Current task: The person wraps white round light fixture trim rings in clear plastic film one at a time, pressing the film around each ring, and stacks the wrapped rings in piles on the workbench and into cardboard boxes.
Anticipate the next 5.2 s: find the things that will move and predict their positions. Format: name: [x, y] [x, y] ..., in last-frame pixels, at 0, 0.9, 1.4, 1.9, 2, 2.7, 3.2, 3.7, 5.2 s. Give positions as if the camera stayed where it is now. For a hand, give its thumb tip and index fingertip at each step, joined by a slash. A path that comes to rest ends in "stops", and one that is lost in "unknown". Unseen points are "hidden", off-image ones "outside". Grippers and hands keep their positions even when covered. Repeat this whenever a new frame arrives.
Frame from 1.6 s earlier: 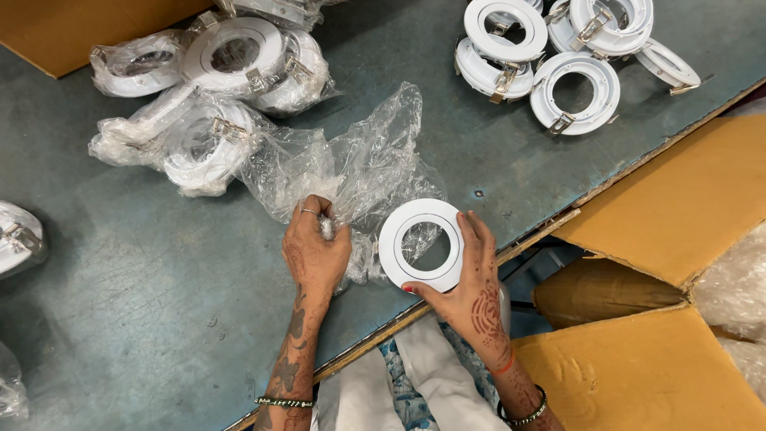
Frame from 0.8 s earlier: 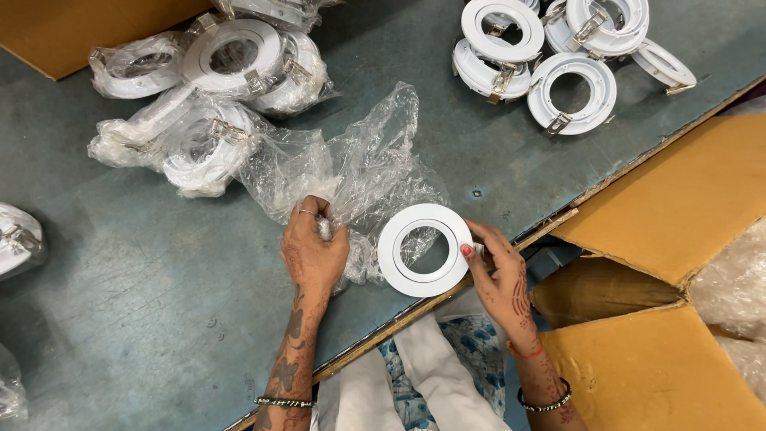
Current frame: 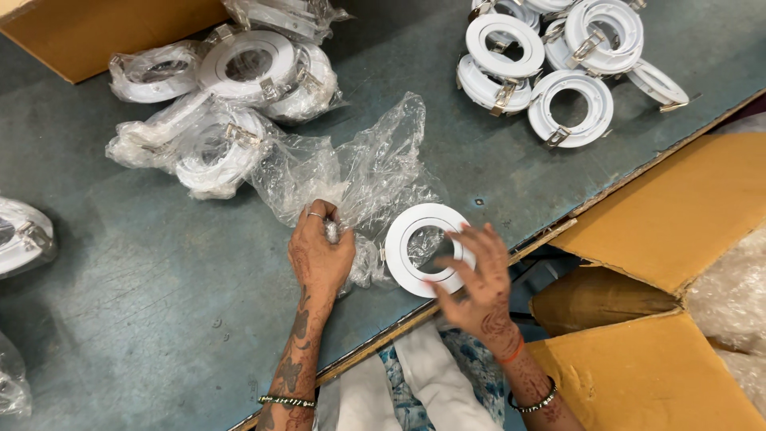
white trim ring with spring clips: [429, 249] [537, 118] [607, 151] [711, 94] [708, 60] [640, 77] [671, 77] stops
clear plastic bag: [305, 182] [283, 185] [290, 176] [286, 177] [285, 177] [275, 187] [303, 186] [304, 182] [348, 221]
crumpled clear plastic bag: [389, 186] [389, 186] [389, 186] [389, 186] [389, 186] [389, 186] [389, 186] [389, 186] [424, 203]
left hand: [344, 228]/[333, 217] [320, 228]/[305, 219] [319, 215]/[308, 206] unknown
right hand: [428, 274]/[438, 257] [602, 128]/[602, 119] [665, 138]/[655, 138] [692, 134]/[726, 109] [679, 119]/[699, 96] [625, 109]/[629, 93] [596, 86]/[629, 44] [405, 225]/[416, 109] [423, 260]/[432, 227]

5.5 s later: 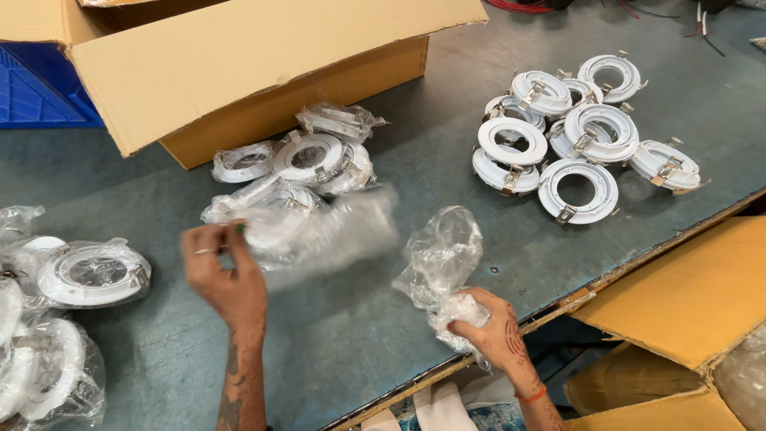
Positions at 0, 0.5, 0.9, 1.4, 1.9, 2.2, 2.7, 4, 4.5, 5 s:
clear plastic bag: [323, 233] [370, 225] [384, 237] [359, 236] [407, 251] [412, 255] [495, 334] hidden hidden hidden
crumpled clear plastic bag: [443, 275] [440, 324] [417, 328] [401, 317] [418, 368] [434, 319] [502, 290] hidden hidden hidden
white trim ring with spring clips: [277, 213] [277, 213] [277, 213] [277, 213] [277, 213] [277, 213] hidden [290, 211] [323, 251] [363, 257]
clear plastic sleeve: [277, 216] [277, 216] [277, 216] [277, 216] [277, 216] [277, 216] hidden [292, 212] [327, 252] [363, 257]
plastic-wrapped white trim ring: [243, 199] [243, 199] [243, 199] [243, 199] [243, 199] [243, 199] [243, 199] [243, 199] [264, 227] [245, 249]
left hand: [243, 229]/[247, 229] [396, 321]/[399, 286] [405, 310]/[410, 283] [352, 325]/[359, 314] [381, 327]/[415, 299] [421, 381]/[444, 362] outside [309, 239]/[288, 210] [304, 245]/[297, 247] [307, 226]/[330, 224]
right hand: [450, 326]/[456, 297] [443, 353]/[429, 315] [410, 355]/[410, 287] [405, 341]/[402, 304] [422, 354]/[403, 314] [461, 298]/[434, 275] [513, 339]/[494, 304] [624, 311]/[626, 292] [607, 323]/[604, 304] [502, 340]/[504, 306]

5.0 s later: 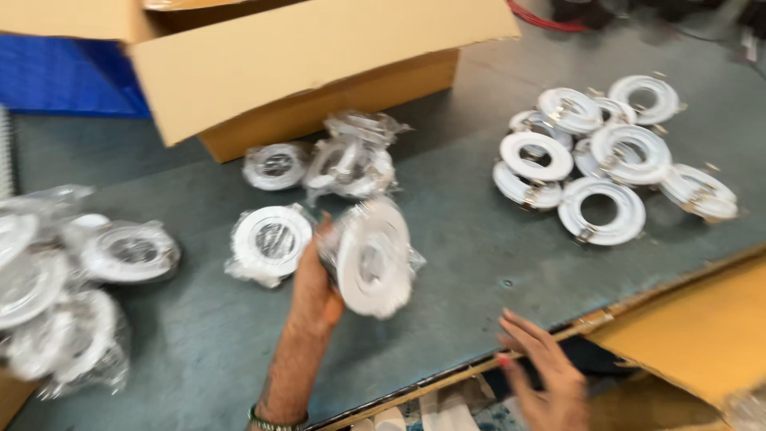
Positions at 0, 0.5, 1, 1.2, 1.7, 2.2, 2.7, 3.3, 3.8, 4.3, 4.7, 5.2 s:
white trim ring with spring clips: [375, 257] [441, 344] [435, 294] [433, 300] [424, 299] [412, 287] [424, 293] [413, 283] [408, 282] [428, 294] [452, 327] [485, 344]
clear plastic sleeve: [375, 257] [440, 350] [439, 294] [434, 299] [430, 303] [433, 301] [435, 311] [470, 327] [464, 312] [476, 328] [491, 359] [381, 289]
left hand: [324, 225]/[347, 224] [420, 271]/[412, 287] [423, 285]/[423, 284] [420, 287]/[410, 282] [409, 285]/[396, 284] [391, 277]/[389, 273] [401, 280]/[397, 281] [386, 271]/[395, 267] [370, 272]/[387, 271] [382, 286]/[403, 288] [407, 299]/[411, 293] [277, 264]/[291, 268]
right hand: [507, 354]/[512, 321] [491, 308]/[489, 309] [499, 304]/[499, 307] [461, 322]/[478, 336] [471, 339]/[478, 354] [514, 378]/[518, 392] [480, 361]/[475, 350] [604, 383]/[604, 385] [537, 369]/[534, 348] [467, 360]/[481, 315] [471, 350]/[494, 312] [523, 348]/[521, 324]

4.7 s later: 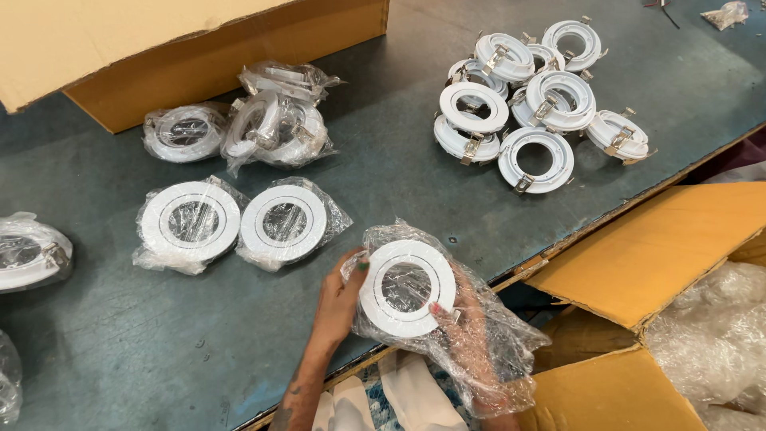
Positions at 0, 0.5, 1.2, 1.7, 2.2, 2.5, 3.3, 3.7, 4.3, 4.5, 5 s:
white trim ring with spring clips: [407, 287] [440, 298] [424, 290] [426, 292] [450, 278] [456, 282] [431, 301] [429, 301] [509, 307] [563, 306] [462, 282]
clear plastic sleeve: [445, 314] [329, 259] [311, 257] [311, 257] [311, 257] [311, 257] [311, 257] [311, 257] [359, 241] [389, 257] [382, 257]
left hand: [361, 264]/[366, 258] [213, 244]/[230, 247] [393, 302]/[389, 289] [369, 278]/[377, 299] [418, 308]/[412, 285] [425, 304]/[424, 288] [384, 267]/[389, 290] [385, 265]/[395, 294] [425, 299]/[423, 277] [294, 222]/[301, 202] [356, 151]/[354, 146]
right hand: [427, 306]/[447, 266] [475, 297]/[472, 274] [467, 291]/[460, 267] [467, 300]/[466, 274] [491, 302]/[498, 279] [489, 314]/[503, 290] [472, 312]/[460, 287] [464, 315]/[459, 290] [542, 323]/[541, 305] [588, 323]/[591, 315] [465, 307]/[458, 282]

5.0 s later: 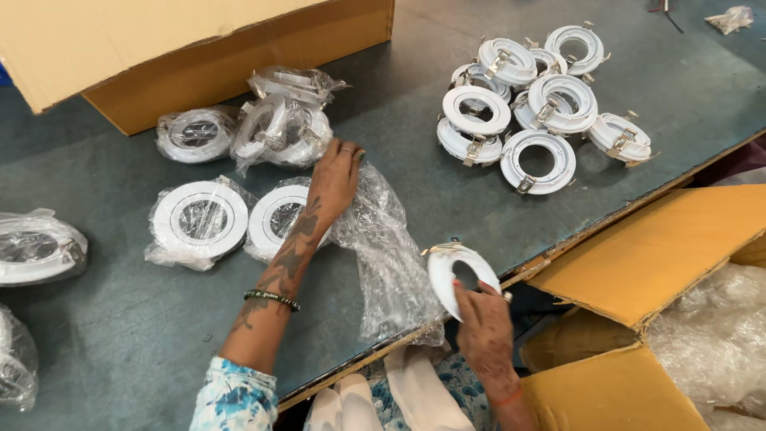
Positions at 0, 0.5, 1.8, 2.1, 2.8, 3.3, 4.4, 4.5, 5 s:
white trim ring with spring clips: [464, 283] [496, 310] [489, 281] [475, 288] [456, 322] [452, 279] [346, 282] [347, 279] [346, 273]
clear plastic sleeve: [385, 257] [398, 234] [474, 286] [469, 286] [433, 245] [438, 303] [407, 272] stops
plastic-wrapped white trim ring: [285, 220] [285, 220] [285, 220] [285, 220] [285, 220] [285, 220] [299, 199] [301, 195] [320, 164]
left hand: [360, 153]/[358, 148] [385, 319]/[406, 286] [451, 412]/[486, 378] [443, 385]/[478, 354] [414, 328]/[425, 305] [410, 359]/[425, 341] [295, 239]/[293, 216] [305, 231]/[300, 211] [311, 201]/[312, 193]
right hand: [467, 307]/[461, 282] [504, 342]/[514, 315] [515, 294]/[511, 276] [497, 297]/[506, 272] [475, 312]/[463, 283] [497, 256]/[482, 244] [375, 245]/[365, 230] [386, 242]/[376, 231] [374, 258]/[374, 241]

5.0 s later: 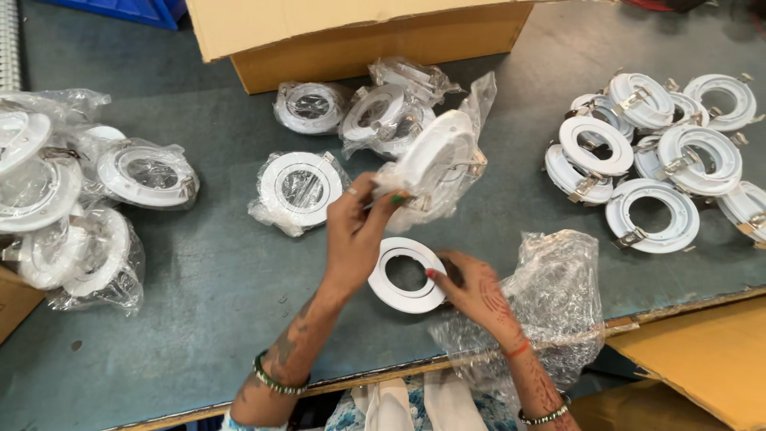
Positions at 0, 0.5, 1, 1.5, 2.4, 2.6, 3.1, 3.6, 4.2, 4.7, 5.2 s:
white trim ring with spring clips: [407, 274] [300, 240] stops
plastic-wrapped white trim ring: [436, 165] [416, 214] [457, 259] [512, 295] [388, 281] [437, 252] [387, 292] [471, 279] [505, 307] [466, 231] [458, 246]
left hand: [398, 196]/[399, 189] [385, 257]/[385, 248] [435, 304]/[446, 285] [439, 308]/[466, 291] [582, 294]/[613, 296] [484, 214]/[502, 202] [524, 114]/[551, 97] [453, 145]/[463, 128] [526, 282]/[540, 256] [439, 205]/[445, 196] [451, 218]/[449, 211]
right hand: [433, 267]/[436, 251] [511, 277]/[514, 256] [474, 230]/[476, 210] [574, 286]/[529, 255] [406, 261]/[412, 234] [462, 244]/[471, 223] [406, 275]/[407, 247] [495, 272]/[500, 251] [543, 294]/[562, 266] [486, 271]/[504, 265] [487, 268]/[499, 278]

